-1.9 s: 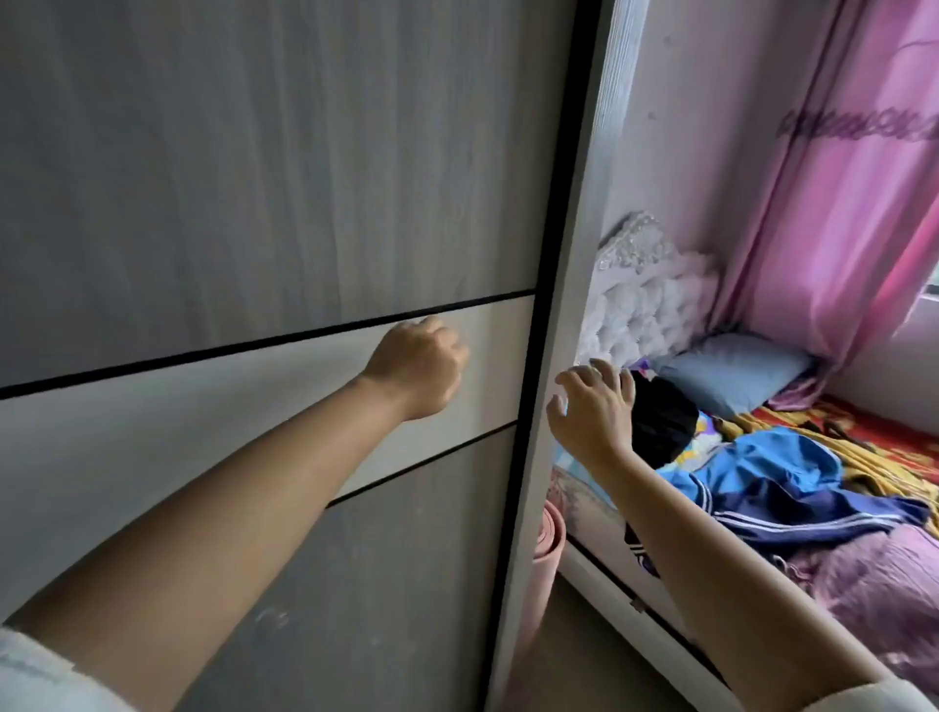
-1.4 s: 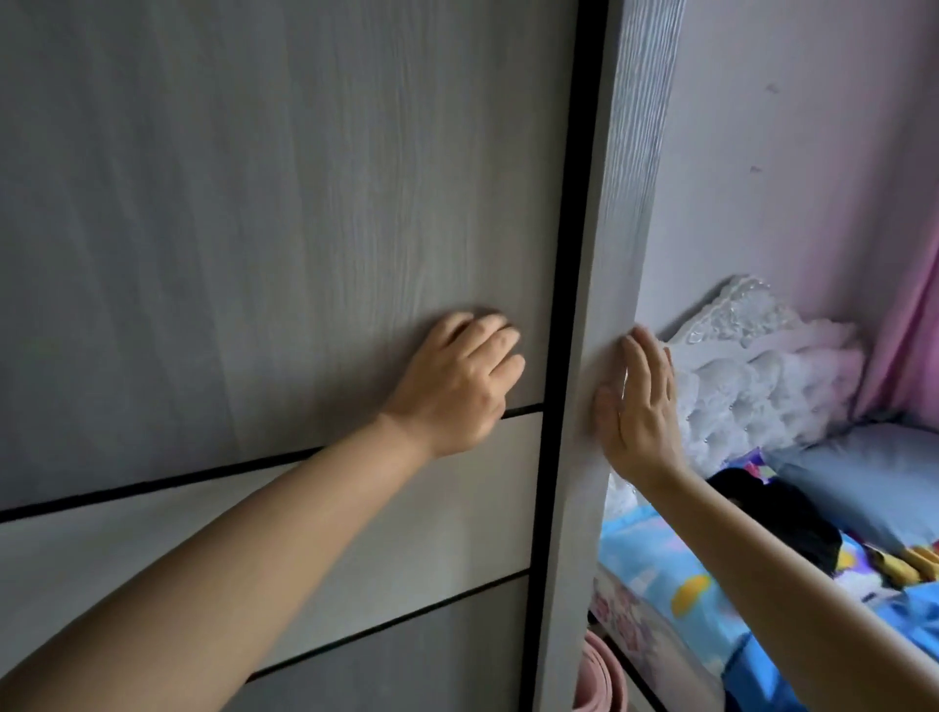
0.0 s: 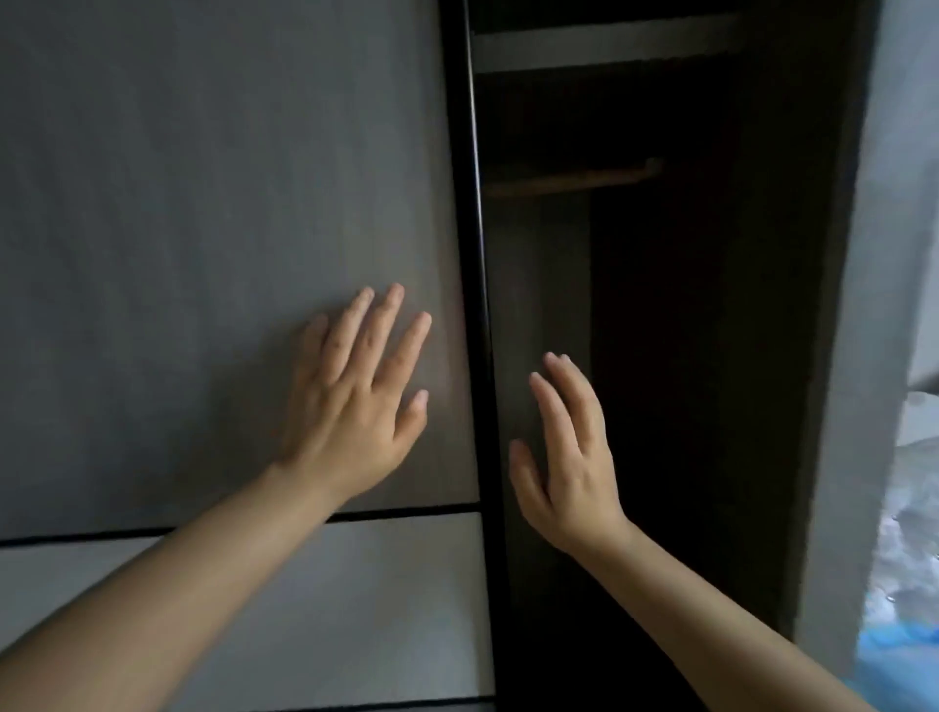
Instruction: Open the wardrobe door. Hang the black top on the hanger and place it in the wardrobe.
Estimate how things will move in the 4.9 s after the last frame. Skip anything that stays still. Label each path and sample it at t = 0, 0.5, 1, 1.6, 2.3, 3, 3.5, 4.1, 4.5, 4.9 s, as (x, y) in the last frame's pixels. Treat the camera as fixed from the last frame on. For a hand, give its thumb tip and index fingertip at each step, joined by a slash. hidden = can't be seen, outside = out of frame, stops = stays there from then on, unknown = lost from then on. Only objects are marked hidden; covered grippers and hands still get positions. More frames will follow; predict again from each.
grey sliding wardrobe door with white band: (235, 367) outside outside outside outside outside hidden hidden hidden hidden
left hand: (418, 383)/(413, 309) (124, 420)/(77, 349) outside outside outside (49, 680)/(60, 681) outside unknown
right hand: (515, 425)/(526, 369) (252, 418)/(263, 348) (67, 437)/(62, 370) outside outside (192, 692)/(201, 661) unknown

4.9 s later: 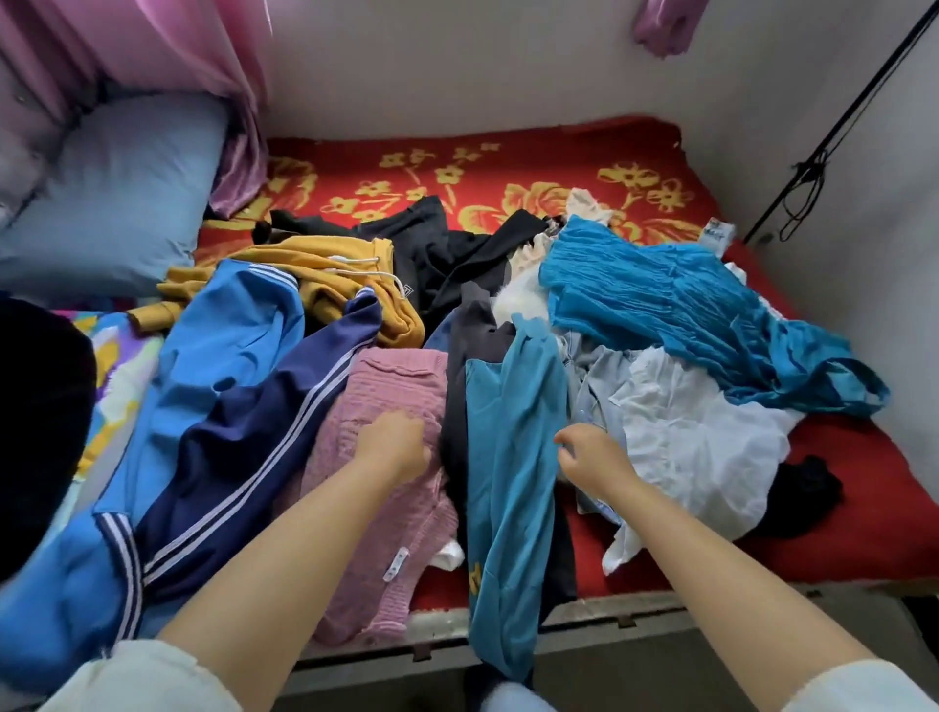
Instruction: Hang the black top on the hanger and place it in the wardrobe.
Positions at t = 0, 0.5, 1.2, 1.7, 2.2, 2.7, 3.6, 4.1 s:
black and teal top: (509, 470) (509, 470) (505, 444) (472, 401) (448, 406) (455, 429) (449, 428) (453, 437)
left hand: (421, 440)/(413, 430) (451, 454)/(442, 430) (456, 444)/(458, 435) (371, 370)/(373, 369) (364, 415)/(333, 377) (358, 484)/(388, 451) (457, 491)/(443, 449) (399, 391)/(405, 405)
right hand: (563, 447)/(551, 440) (496, 479)/(540, 448) (545, 473)/(543, 457) (573, 380)/(564, 366) (512, 358)/(542, 338) (563, 561)/(521, 522) (485, 357)/(482, 369) (496, 342)/(501, 350)

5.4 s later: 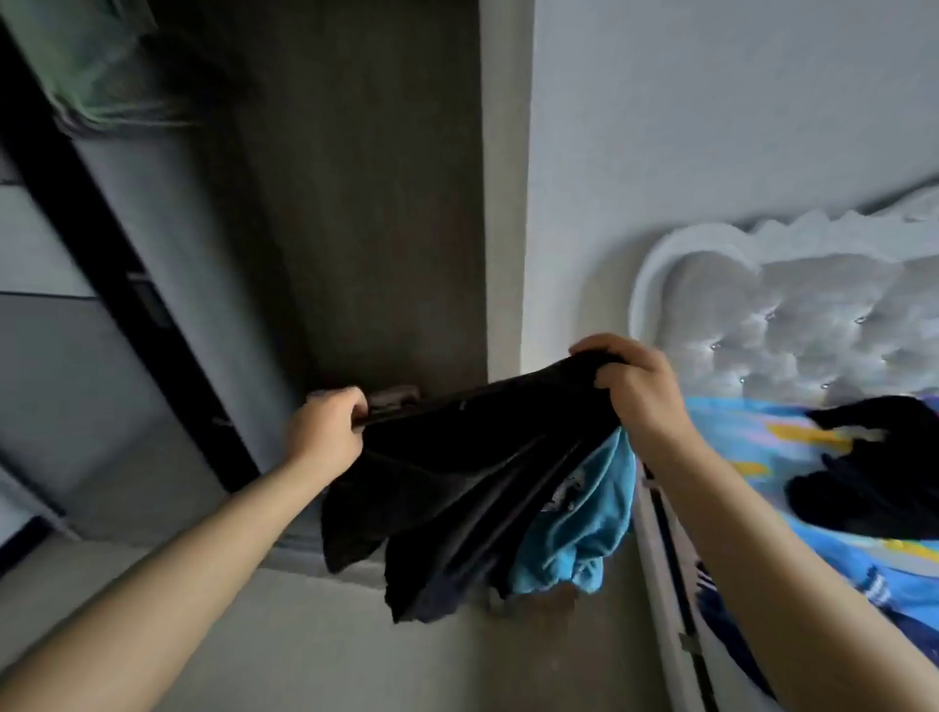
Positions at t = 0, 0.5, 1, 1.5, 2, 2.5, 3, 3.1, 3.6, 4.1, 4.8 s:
black and teal top: (484, 477) (292, 383) (146, 272) (24, 219) outside (74, 262) (188, 365) (198, 383) (196, 427) (159, 408) (88, 297)
light green hanger: hidden (112, 59) (112, 59) (98, 47) (127, 36) (206, 148) (310, 332) (293, 344) (215, 379) (184, 380) (133, 282)
left hand: (356, 417)/(361, 407) (173, 296)/(187, 301) (83, 161)/(65, 164) outside outside (95, 174)/(103, 161) (172, 240)/(187, 236) (189, 266)/(198, 259) (240, 280)/(221, 275) (230, 305)/(244, 310) (104, 219)/(138, 233)
right hand: (594, 380)/(565, 355) (359, 271)/(347, 265) (226, 222)/(216, 225) (58, 53)/(71, 79) (102, 53)/(130, 58) (221, 210)/(205, 216) (299, 324)/(286, 353) (285, 343)/(270, 372) (227, 362)/(191, 364) (204, 351)/(189, 359) (121, 242)/(113, 272)

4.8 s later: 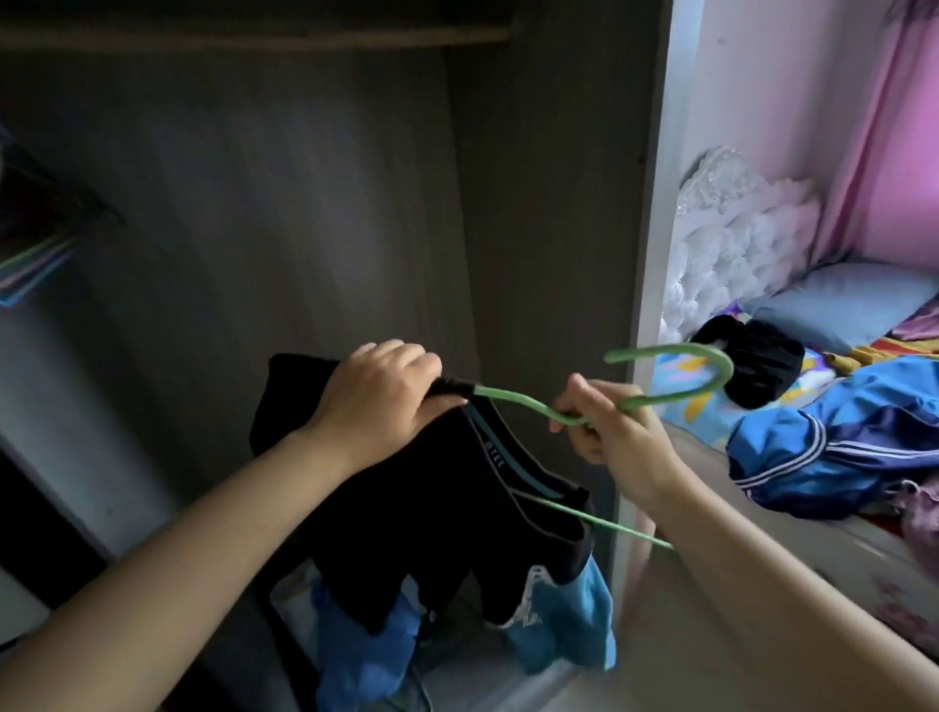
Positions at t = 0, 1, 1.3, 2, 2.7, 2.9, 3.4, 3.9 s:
black and teal top: (433, 514) (418, 665) (390, 615) (425, 638) (447, 620) (438, 619) (444, 618) (512, 602)
light green hanger: (536, 440) (528, 426) (469, 404) (339, 481) (414, 450) (407, 422) (403, 409) (496, 357)
left hand: (476, 373)/(415, 394) (457, 411)/(403, 445) (401, 405)/(355, 449) (280, 503)/(247, 543) (360, 476)/(333, 497) (356, 435)/(312, 475) (339, 414)/(298, 461) (299, 441)/(262, 466)
right hand: (571, 380)/(560, 429) (572, 616)/(538, 543) (472, 586)/(435, 543) (558, 489)/(557, 482) (535, 491)/(525, 487) (521, 478)/(504, 441) (518, 434)/(550, 440) (582, 399)/(652, 398)

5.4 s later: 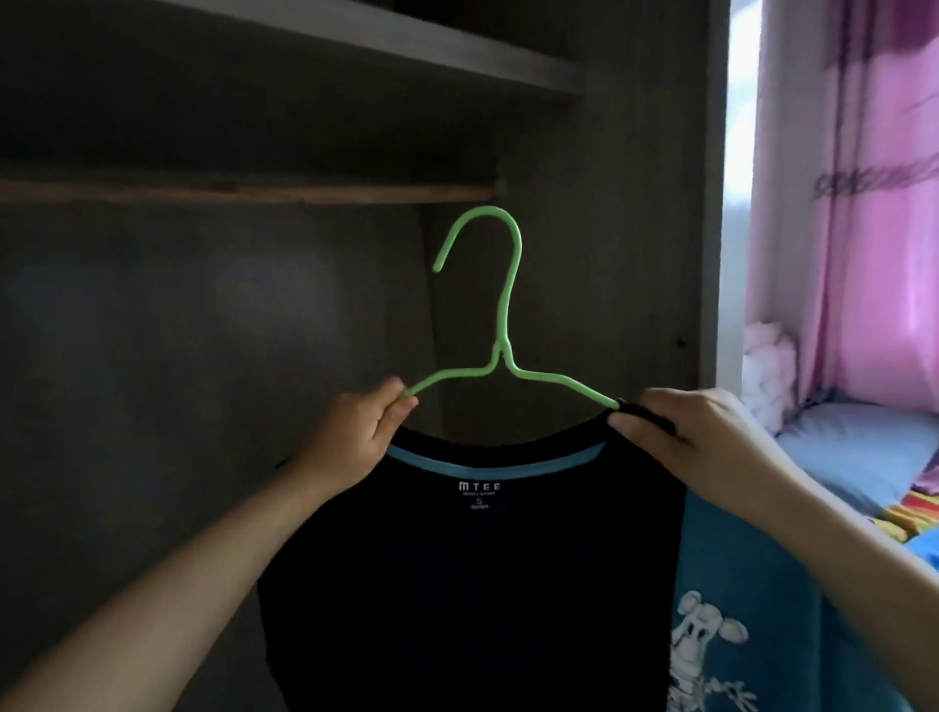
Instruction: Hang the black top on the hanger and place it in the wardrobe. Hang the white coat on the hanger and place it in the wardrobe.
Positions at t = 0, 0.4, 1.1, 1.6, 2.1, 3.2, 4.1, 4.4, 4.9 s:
black and teal top: (528, 587) (514, 481) (553, 417) (547, 445) (515, 480) stops
light green hanger: (502, 374) (465, 277) (488, 246) (495, 255) stops
left hand: (415, 391)/(401, 404) (377, 284)/(360, 298) (297, 221)/(281, 171) (373, 283)/(359, 244) (601, 363)/(583, 349) unknown
right hand: (600, 418)/(643, 441) (587, 308)/(635, 332) (545, 256)/(561, 284) (569, 358)/(571, 331) (785, 393)/(768, 391) unknown

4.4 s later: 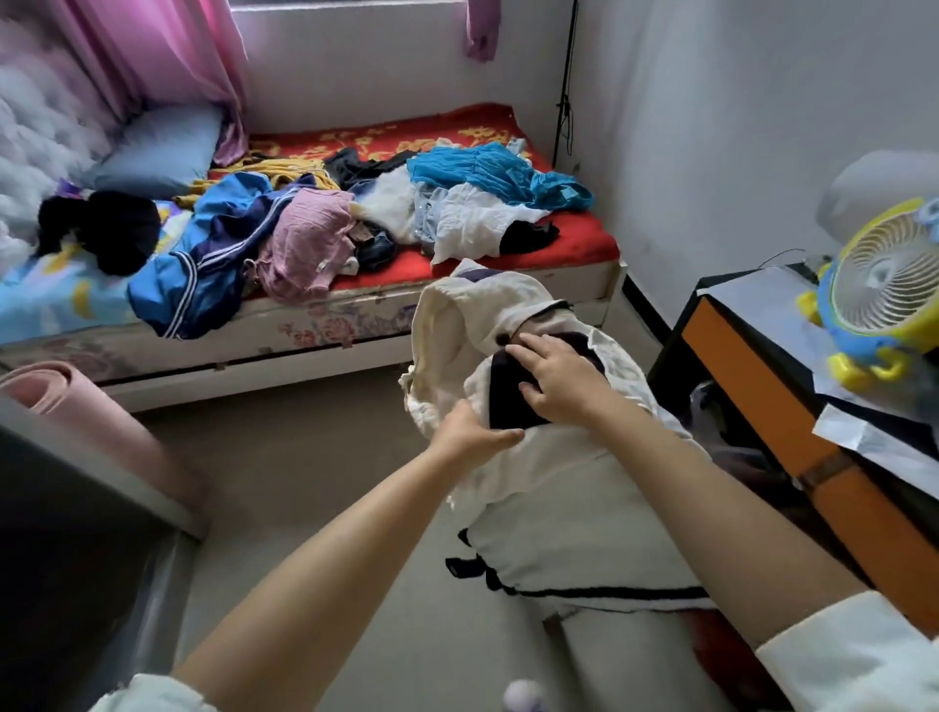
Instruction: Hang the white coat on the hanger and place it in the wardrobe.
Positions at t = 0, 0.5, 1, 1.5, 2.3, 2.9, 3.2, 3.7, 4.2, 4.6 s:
white coat with navy trim: (550, 455) (588, 454) (575, 436) (607, 327) outside outside outside outside outside outside
left hand: (520, 431)/(487, 415) (524, 493)/(506, 472) (451, 417)/(453, 437) (517, 318)/(444, 269) unknown
right hand: (517, 382)/(502, 339) (555, 379)/(552, 349) (571, 364)/(590, 342) (564, 87)/(584, 47) unknown

